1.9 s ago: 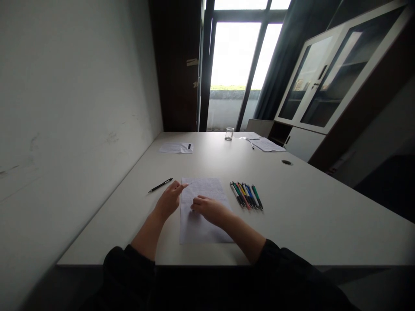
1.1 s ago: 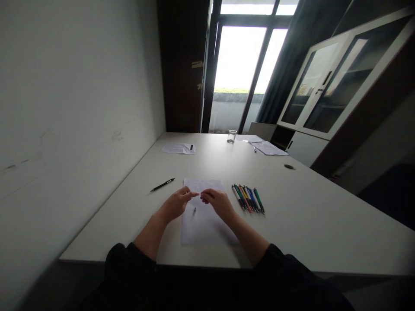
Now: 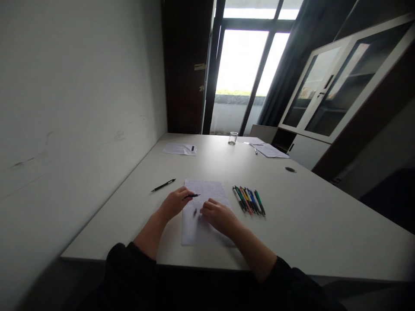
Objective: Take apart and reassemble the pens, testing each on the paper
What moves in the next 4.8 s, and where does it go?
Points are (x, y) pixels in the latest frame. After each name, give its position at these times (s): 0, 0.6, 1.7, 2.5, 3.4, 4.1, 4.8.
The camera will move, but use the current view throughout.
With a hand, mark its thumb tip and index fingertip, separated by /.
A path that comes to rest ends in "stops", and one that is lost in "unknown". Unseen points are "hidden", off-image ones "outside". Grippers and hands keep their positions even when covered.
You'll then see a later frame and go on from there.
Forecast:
black pen barrel: (191, 195) (194, 200) (192, 198) (194, 197) (202, 203) (204, 205) (205, 199)
pen ink refill: (198, 195) (203, 200) (217, 195) (212, 217) (199, 216) stops
right hand: (204, 214)/(204, 216) (204, 205)/(203, 200) (229, 197)/(228, 197) (219, 227)/(214, 227) (212, 208)/(210, 207) (211, 211)/(209, 210) (211, 211)/(209, 210)

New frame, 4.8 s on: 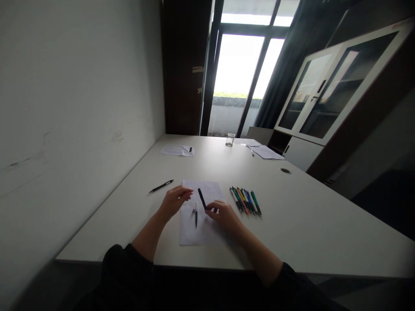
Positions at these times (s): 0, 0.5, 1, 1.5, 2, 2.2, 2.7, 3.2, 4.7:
black pen barrel: (202, 200) (216, 203) (214, 210) (215, 211) (215, 211) (215, 211) (215, 211) (217, 212) (185, 213)
left hand: (190, 194)/(193, 193) (186, 199)/(189, 196) (185, 203)/(189, 198) (182, 211)/(184, 201) (184, 224)/(182, 209) unknown
right hand: (208, 211)/(206, 210) (220, 216)/(223, 218) (215, 222)/(222, 225) (221, 218)/(226, 226) (221, 218)/(225, 226) (220, 220)/(225, 227) (221, 220)/(225, 227) (218, 224)/(223, 226) (201, 223)/(202, 225)

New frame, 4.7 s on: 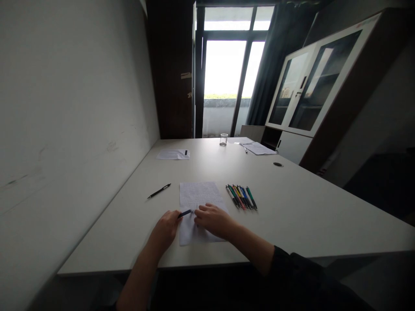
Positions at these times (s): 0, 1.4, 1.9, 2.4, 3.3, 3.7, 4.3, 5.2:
pen ink refill: hidden (208, 200) (203, 203) (193, 208) stops
right hand: (199, 222)/(200, 224) (211, 201)/(211, 198) (206, 203)/(206, 201) (197, 212)/(195, 209) (198, 209)/(198, 209) (198, 207)/(198, 206) (198, 208)/(198, 207) (193, 213)/(193, 213)

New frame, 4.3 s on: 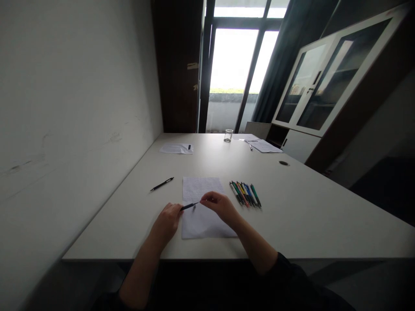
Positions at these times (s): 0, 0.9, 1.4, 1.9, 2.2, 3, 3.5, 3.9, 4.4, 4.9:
black pen barrel: (185, 207) (187, 209) (186, 207) (185, 206) (185, 206) (182, 203) (179, 201) (182, 202) (186, 206) (188, 206)
metal pen tip cone: (194, 207) (194, 207) (194, 207) (194, 207) (194, 207) (194, 207) (196, 202) (197, 198) (198, 199) (195, 204)
pen ink refill: (195, 203) (196, 203) (196, 204) (195, 203) (194, 203) (190, 197) (186, 193) (190, 196) (195, 201) hidden
left hand: (182, 212)/(186, 211) (182, 212)/(188, 211) (181, 211)/(185, 211) (179, 210)/(184, 210) (179, 210)/(184, 210) (178, 210)/(181, 210) (176, 207)/(178, 206) (178, 208)/(181, 208) (181, 211)/(185, 208) (182, 212)/(188, 207)

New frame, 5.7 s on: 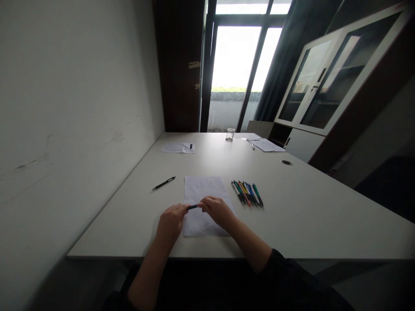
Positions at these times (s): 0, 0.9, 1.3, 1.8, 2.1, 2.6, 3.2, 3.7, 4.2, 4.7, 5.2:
black pen barrel: (191, 207) (192, 207) (192, 208) (193, 208) (193, 208) (193, 208) (194, 207) (202, 197) (227, 186) (229, 185) (230, 185)
left hand: (185, 212)/(192, 206) (185, 213)/(192, 206) (185, 213)/(192, 207) (185, 213)/(192, 207) (185, 213)/(191, 207) (182, 212)/(191, 206) (188, 210)/(189, 199) (187, 208)/(175, 189) (191, 215)/(195, 206) (193, 217)/(196, 209) (201, 220)/(207, 213)
right hand: (199, 204)/(200, 209) (198, 209)/(197, 200) (200, 205)/(201, 209) (200, 207)/(201, 210) (200, 208)/(199, 205) (201, 208)/(201, 210) (199, 211)/(198, 209) (203, 205)/(197, 188) (226, 184)/(232, 171) (229, 182)/(236, 171) (221, 182)/(226, 184)

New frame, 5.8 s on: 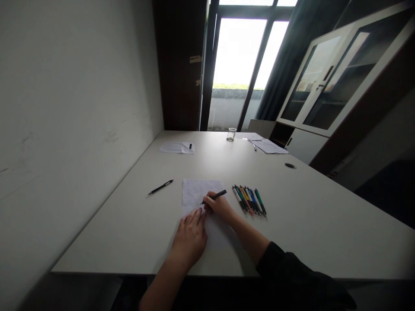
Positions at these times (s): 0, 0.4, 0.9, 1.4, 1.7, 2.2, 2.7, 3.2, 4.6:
black pen barrel: (215, 197) (215, 197) (215, 197) (215, 197) (215, 197) (232, 186) (256, 188) (254, 188) hidden
left hand: (203, 229)/(207, 215) (203, 229)/(207, 215) (203, 229)/(207, 215) (203, 228)/(207, 214) (203, 228)/(206, 214) (203, 230)/(206, 215) (203, 230)/(207, 215) (203, 230)/(207, 216) (166, 187)/(167, 186)
right hand: (205, 199)/(206, 202) (205, 198)/(207, 203) (205, 198)/(208, 204) (206, 198)/(209, 203) (205, 198)/(208, 203) (229, 186)/(231, 181) (254, 189)/(255, 178) (253, 189)/(253, 178) (250, 189)/(249, 183)

